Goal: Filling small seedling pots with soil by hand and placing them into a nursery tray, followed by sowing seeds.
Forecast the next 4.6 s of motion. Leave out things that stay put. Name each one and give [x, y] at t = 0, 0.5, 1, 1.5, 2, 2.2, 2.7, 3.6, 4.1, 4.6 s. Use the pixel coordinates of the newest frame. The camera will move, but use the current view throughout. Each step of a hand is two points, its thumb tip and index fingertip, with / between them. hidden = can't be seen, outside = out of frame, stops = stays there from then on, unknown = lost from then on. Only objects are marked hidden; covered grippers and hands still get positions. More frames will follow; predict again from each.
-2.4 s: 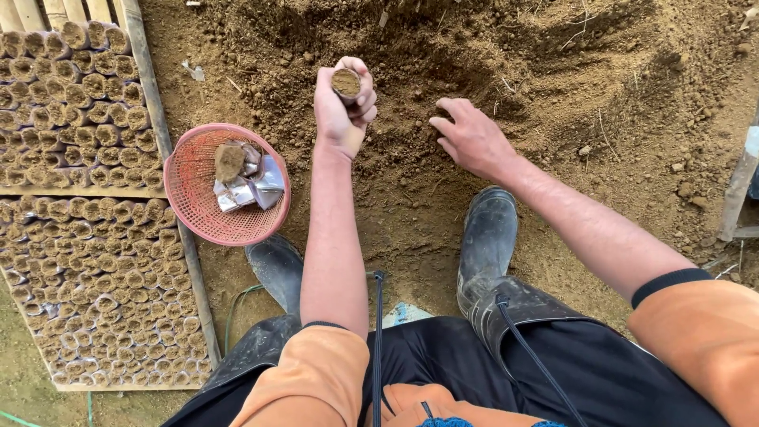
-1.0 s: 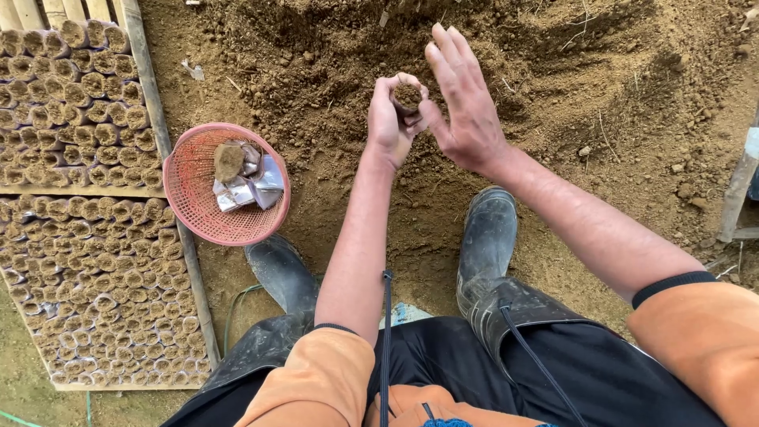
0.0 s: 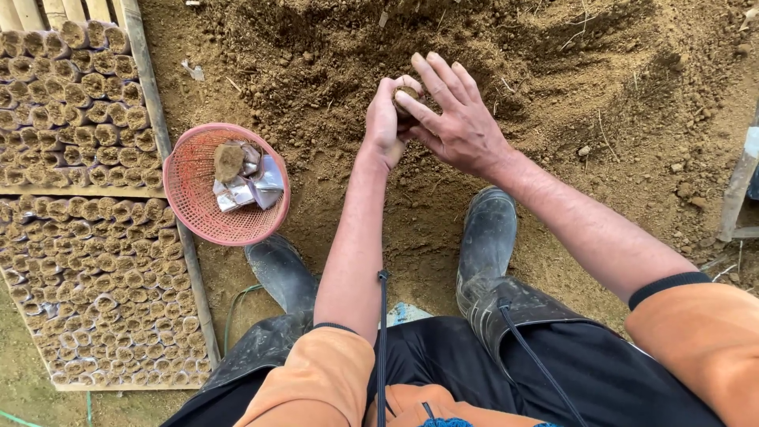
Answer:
soil-filled plastic seedling pot: [404, 101] [391, 99] [333, 88] [329, 84] [335, 86] [335, 85] [339, 86] [360, 96] [373, 101] [394, 103]
left hand: [399, 83]/[415, 90] [382, 76]/[400, 89] [319, 68]/[342, 73] [313, 68]/[336, 68] [320, 69]/[343, 70] [321, 68]/[344, 69] [323, 68]/[347, 70] [349, 80]/[367, 79] [362, 84]/[381, 88] [383, 87]/[401, 87]
right hand: [408, 125]/[398, 91] [424, 114]/[434, 57] [433, 139]/[423, 115] [381, 146]/[396, 121] [418, 116]/[403, 110] [427, 114]/[415, 84] [421, 122]/[410, 124] [438, 94]/[426, 78] [424, 92]/[414, 74] [414, 91]/[401, 81]

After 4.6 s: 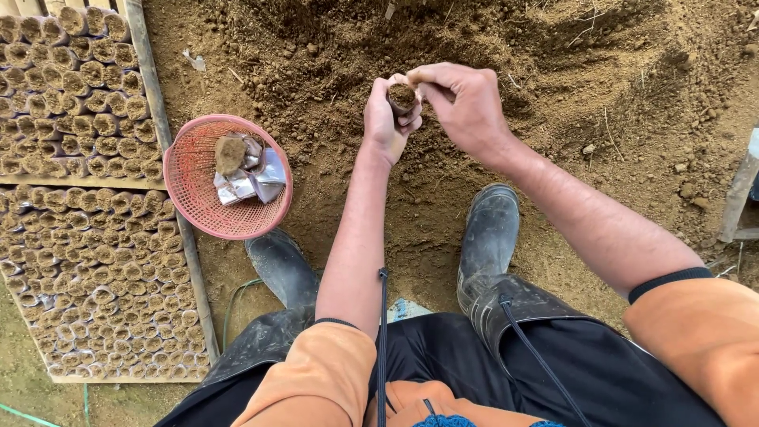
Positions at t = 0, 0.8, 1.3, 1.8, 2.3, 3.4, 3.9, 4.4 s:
soil-filled plastic seedling pot: [401, 97] [396, 98] [398, 98] [397, 100] [398, 98] [399, 100] [398, 101] [426, 101]
left hand: [391, 81]/[409, 82] [386, 77]/[408, 83] [386, 77]/[404, 84] [387, 76]/[404, 88] [393, 77]/[408, 86] [393, 78]/[411, 89] [381, 76]/[391, 77] [398, 66]/[404, 51]
right hand: [423, 86]/[410, 75] [445, 94]/[394, 77] [431, 97]/[386, 91] [434, 93]/[391, 80] [421, 95]/[394, 78] [422, 100]/[390, 84] [415, 108]/[406, 66] [425, 109]/[422, 94]

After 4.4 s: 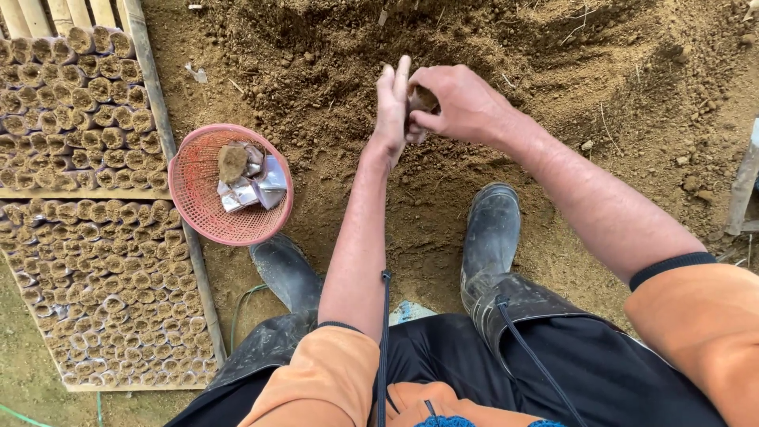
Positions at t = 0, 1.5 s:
soil-filled plastic seedling pot: [422, 101] [440, 99]
left hand: [393, 67]/[399, 52] [411, 77]/[410, 16]
right hand: [421, 109]/[417, 94] [439, 117]/[440, 112]

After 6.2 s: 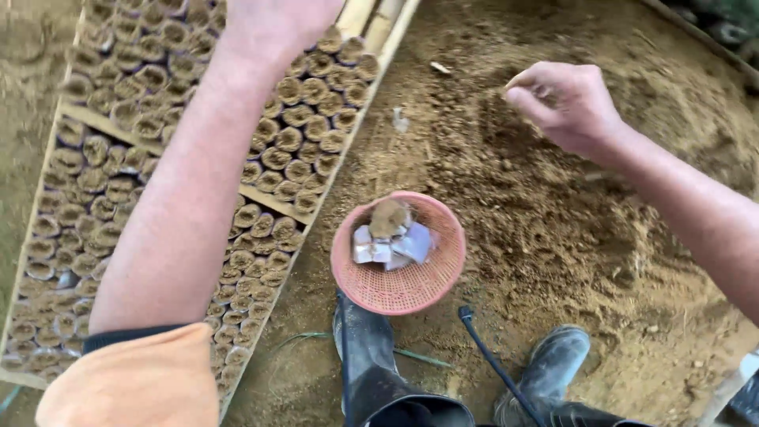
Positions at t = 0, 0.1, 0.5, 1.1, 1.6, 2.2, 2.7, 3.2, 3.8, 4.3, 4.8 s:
right hand: [512, 90]/[511, 90] [494, 104]/[499, 104] [467, 126]/[471, 129] [462, 146]/[444, 119] [472, 143]/[455, 103] [502, 207]/[491, 180] [521, 203]/[510, 181] [523, 198]/[510, 177] stops

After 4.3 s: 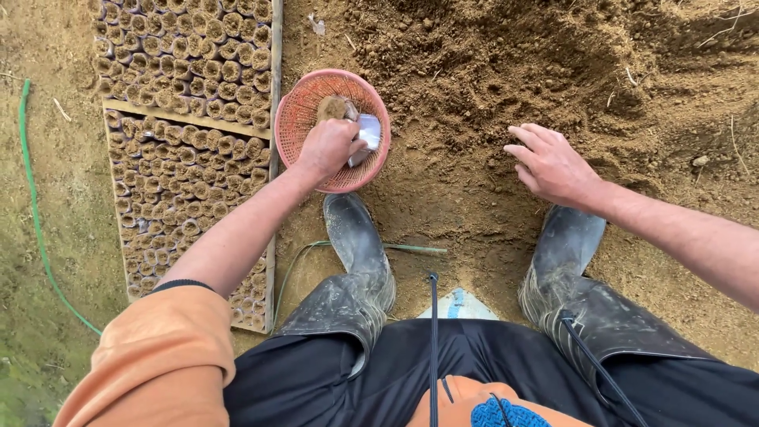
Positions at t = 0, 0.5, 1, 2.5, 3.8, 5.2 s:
small empty clear plastic seedling bag: hidden hidden [438, 109] [543, 133] [536, 127] [533, 125]
left hand: [362, 146]/[351, 142] [362, 129]/[345, 136] [436, 111]/[433, 130] [557, 120]/[550, 123] [560, 98]/[532, 120] [543, 63]/[545, 82]
right hand: [519, 166]/[505, 146] [522, 165]/[509, 146] [520, 124]/[503, 111] [554, 130]/[556, 140] [544, 140]/[548, 149] [552, 142]/[551, 147]

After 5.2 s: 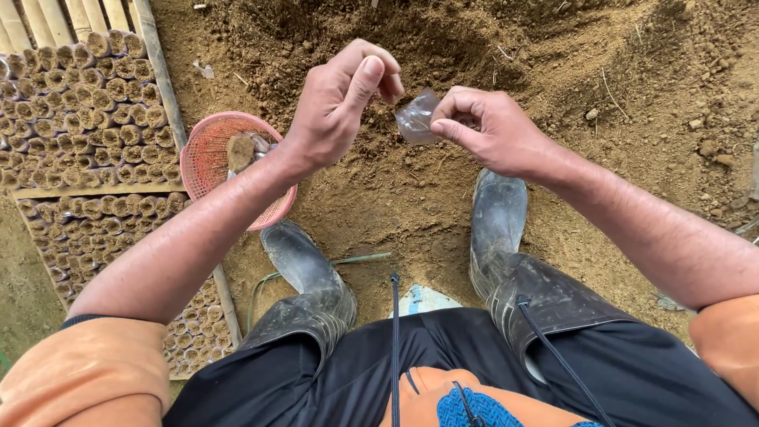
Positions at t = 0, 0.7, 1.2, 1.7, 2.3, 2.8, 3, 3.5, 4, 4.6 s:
small empty clear plastic seedling bag: [419, 117] [414, 122] [418, 106] [416, 106] [379, 119] [382, 109] [389, 114] [406, 115] [386, 117] [323, 53]
left hand: [378, 65]/[397, 79] [403, 94]/[405, 84] [413, 107]/[406, 85] [406, 111]/[404, 70] [368, 105]/[354, 69] [361, 101]/[351, 58] [364, 109]/[350, 59] [390, 115]/[383, 72] [384, 107]/[362, 53] [314, 45]/outside
right hand: [441, 128]/[441, 134] [435, 126]/[438, 132] [418, 132]/[420, 113] [409, 128]/[406, 121] [396, 151]/[392, 127] [415, 102]/[408, 81] [412, 115]/[407, 87] [399, 137]/[393, 116] [404, 176]/[403, 109] [438, 143]/[463, 95]

